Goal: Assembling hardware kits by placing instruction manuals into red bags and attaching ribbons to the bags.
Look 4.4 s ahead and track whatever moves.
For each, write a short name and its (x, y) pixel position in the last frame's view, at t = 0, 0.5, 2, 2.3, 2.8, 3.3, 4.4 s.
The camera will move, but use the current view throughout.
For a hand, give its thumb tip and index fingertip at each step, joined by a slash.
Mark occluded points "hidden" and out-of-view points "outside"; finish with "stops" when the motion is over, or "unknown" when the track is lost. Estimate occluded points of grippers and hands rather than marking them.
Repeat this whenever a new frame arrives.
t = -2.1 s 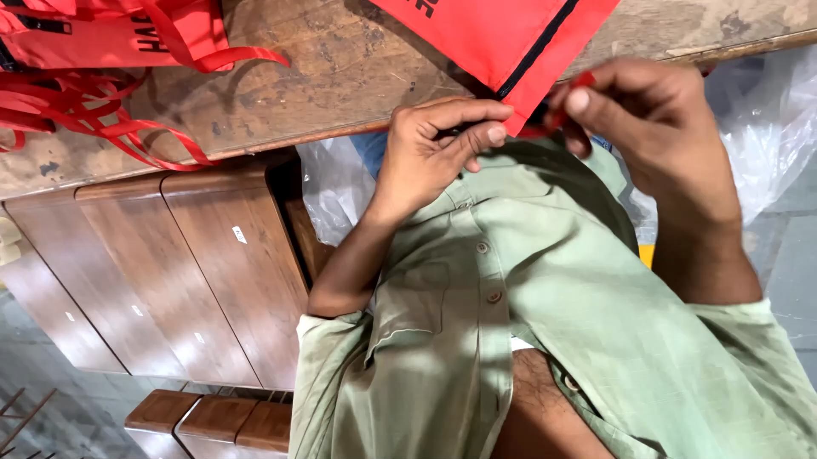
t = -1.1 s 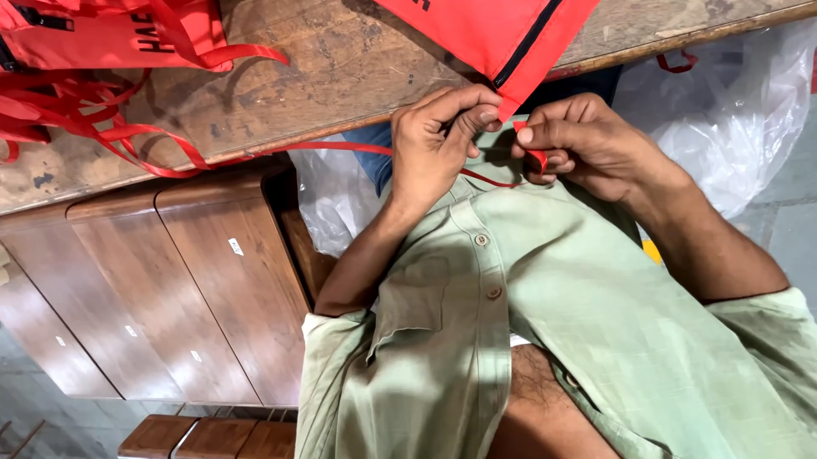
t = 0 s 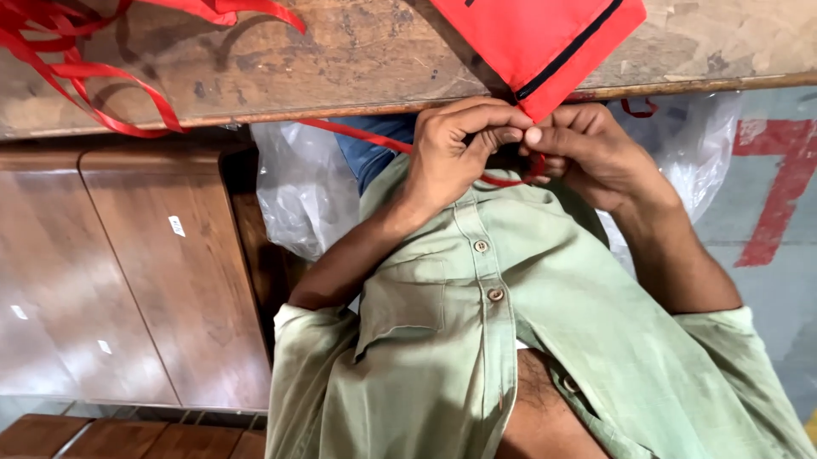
long red ribbon: (364, 134) (367, 120) (348, 124) (349, 120) stops
left hand: (519, 128)/(524, 118) (518, 126)/(517, 104) (511, 123)/(510, 94) (507, 119)/(511, 96) (509, 118)/(515, 96) (510, 118)/(515, 96) (504, 123)/(528, 101)
right hand: (538, 133)/(532, 143) (539, 142)/(525, 146) (541, 134)/(571, 107) (540, 136)/(572, 118) (545, 139)/(576, 114) (551, 123)/(582, 108) (556, 127)/(586, 104)

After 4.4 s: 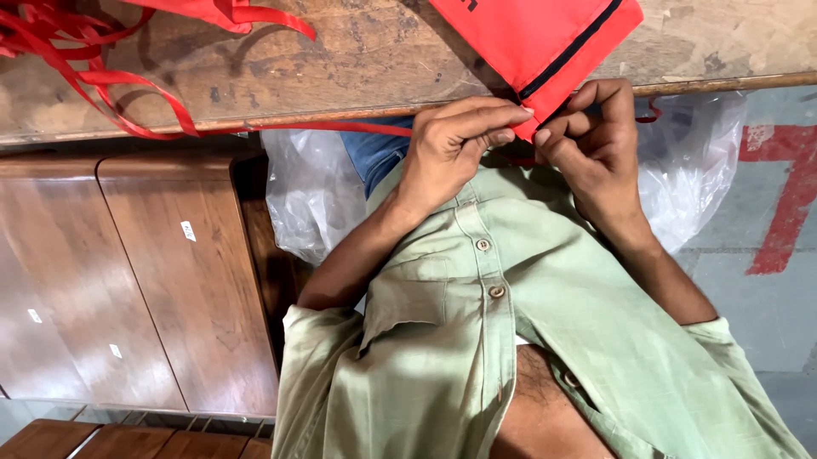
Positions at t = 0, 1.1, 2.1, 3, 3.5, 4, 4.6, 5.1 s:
red HARDWARE zipper pouch: (536, 45) (530, 29) outside (309, 91) (397, 147) (390, 82) (394, 101) (359, 81)
long red ribbon: (355, 126) (335, 124) (394, 139) (120, 244) (21, 257) (77, 210) (80, 218) (85, 216)
left hand: (500, 131)/(524, 110) (494, 104)/(492, 94) (519, 127)/(523, 105) (358, 61)/(401, 1) outside unknown
right hand: (551, 135)/(580, 114) (517, 130)/(557, 89) (520, 96)/(522, 66) (383, 72)/(354, 57) unknown

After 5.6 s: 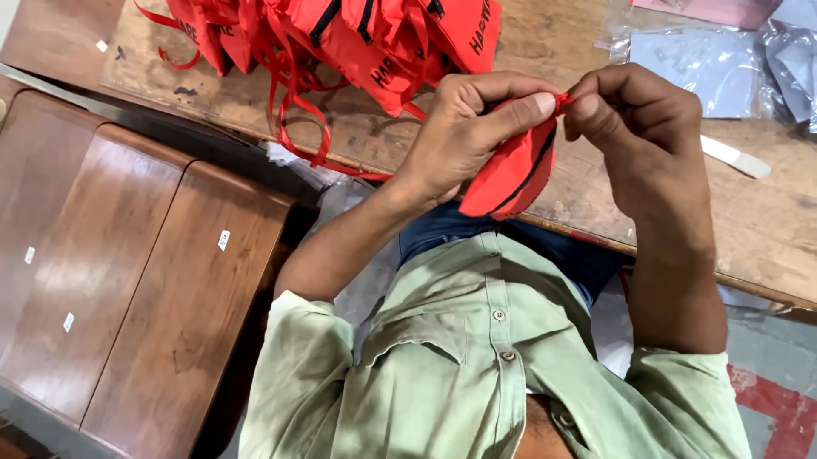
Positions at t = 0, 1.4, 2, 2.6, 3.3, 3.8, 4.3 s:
red HARDWARE zipper pouch: (514, 168) (513, 185) (516, 189) (512, 179) (553, 82) hidden hidden
long red ribbon: (364, 175) (354, 173) (381, 164) (373, 168) (469, 135) (476, 193) (458, 206)
flat blade with taped handle: (734, 156) (734, 156) (734, 156) (734, 156) (734, 156) (687, 139) hidden
left hand: (544, 103)/(559, 99) (539, 129)/(544, 111) (534, 136)/(547, 106) (542, 113)/(546, 126) (515, 122)/(516, 117) (465, 203)/(467, 196) (449, 216)/(448, 211)
right hand: (583, 103)/(573, 103) (557, 100)/(563, 91) (557, 115)/(551, 109) (566, 120)/(577, 116) (584, 89)/(593, 75) (722, 146)/(728, 137) unknown

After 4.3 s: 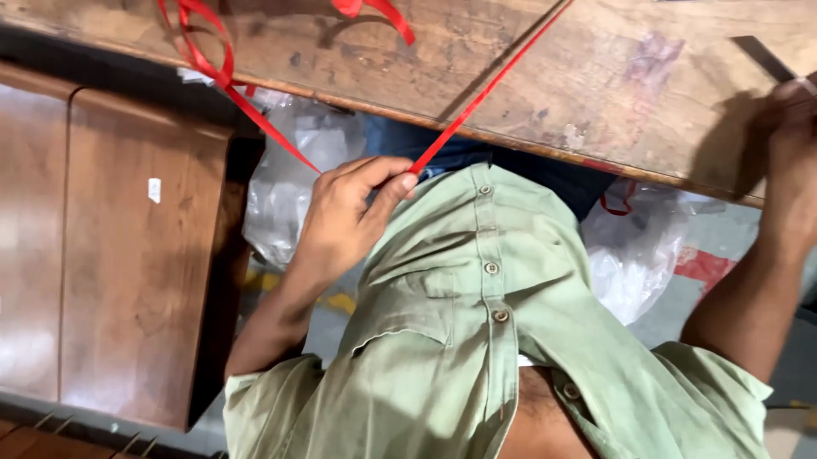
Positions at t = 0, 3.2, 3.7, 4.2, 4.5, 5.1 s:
long red ribbon: (424, 159) (169, 157) (358, 139) (269, 87) (436, 129) (284, 85)
flat blade with taped handle: hidden (627, 69) (627, 69) (627, 69) (627, 69) outside
left hand: (413, 177)/(410, 165) (394, 217)/(400, 211) (507, 209)/(516, 204) (502, 187)/(510, 163) (529, 161)/(527, 149) (543, 135)/(547, 123)

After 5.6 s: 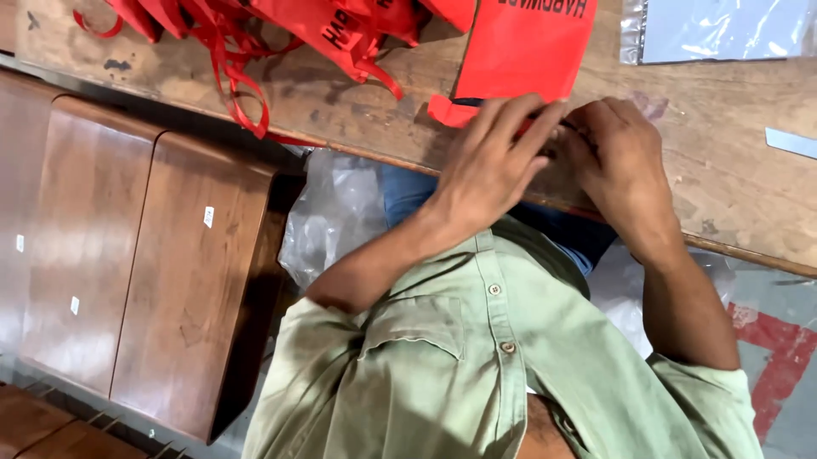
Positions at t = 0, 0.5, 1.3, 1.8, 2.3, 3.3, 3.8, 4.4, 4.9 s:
red HARDWARE zipper pouch: (523, 51) (535, 55) (539, 62) (530, 62) (539, 86) (541, 21) stops
plain white sheet in plastic sleeve: (721, 28) (721, 28) (721, 28) (721, 28) (721, 28) (573, 122) (542, 122) (554, 115) (528, 131)
printed instruction manual in plastic sleeve: hidden hidden hidden hidden hidden hidden hidden (700, 124) (566, 77)
left hand: (543, 153)/(556, 112) (566, 111)/(563, 97) (552, 124)/(548, 116) (562, 126)/(552, 115) (491, 157)/(482, 149) (561, 125)/(567, 112) (532, 119)/(546, 110) (522, 83)/(558, 86) (478, 83)/(536, 64)
right hand: (562, 132)/(571, 118) (576, 119)/(576, 108) (569, 130)/(582, 107) (578, 136)/(578, 119) (612, 121)/(625, 109) unknown

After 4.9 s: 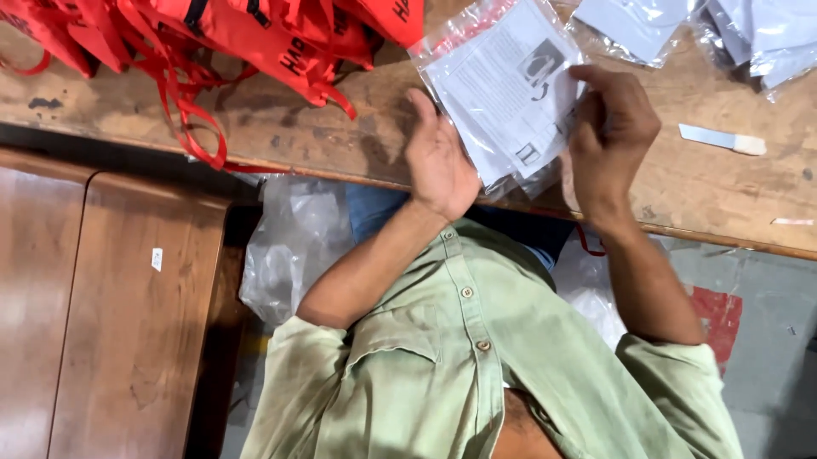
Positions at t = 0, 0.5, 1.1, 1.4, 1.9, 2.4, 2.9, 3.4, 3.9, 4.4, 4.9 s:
red HARDWARE zipper pouch: (466, 28) (466, 28) (466, 28) (466, 28) (466, 28) (545, 57) (535, 37) (526, 30) (524, 23) (515, 35) (534, 56)
plain white sheet in plastic sleeve: (483, 140) (491, 128) (558, 203) (565, 207) (553, 203) (656, 155) (599, 129) (577, 142) (563, 132) (566, 145) (591, 119)
printed instruction manual in plastic sleeve: (511, 89) (499, 91) (546, 186) (553, 199) (537, 198) (652, 147) (599, 118) (580, 130) (564, 122) (567, 137) (592, 116)
left hand: (433, 98)/(484, 79) (495, 119)/(498, 86) (476, 180)/(503, 169) (491, 188)/(511, 179) (501, 180)/(516, 170) (561, 131)/(561, 85) (551, 91)/(546, 86) (563, 98)/(558, 84) (557, 74)/(542, 70) (577, 88)/(569, 72) (569, 129)/(578, 100)
right hand: (586, 103)/(574, 77) (559, 119)/(590, 77) (607, 196)/(595, 197) (563, 235)/(578, 190) (562, 223)/(565, 181) (668, 150)/(661, 124) (620, 121)/(633, 85) (599, 140)/(602, 102) (569, 128)/(568, 104) (588, 120)/(588, 101) (598, 77)/(636, 53)

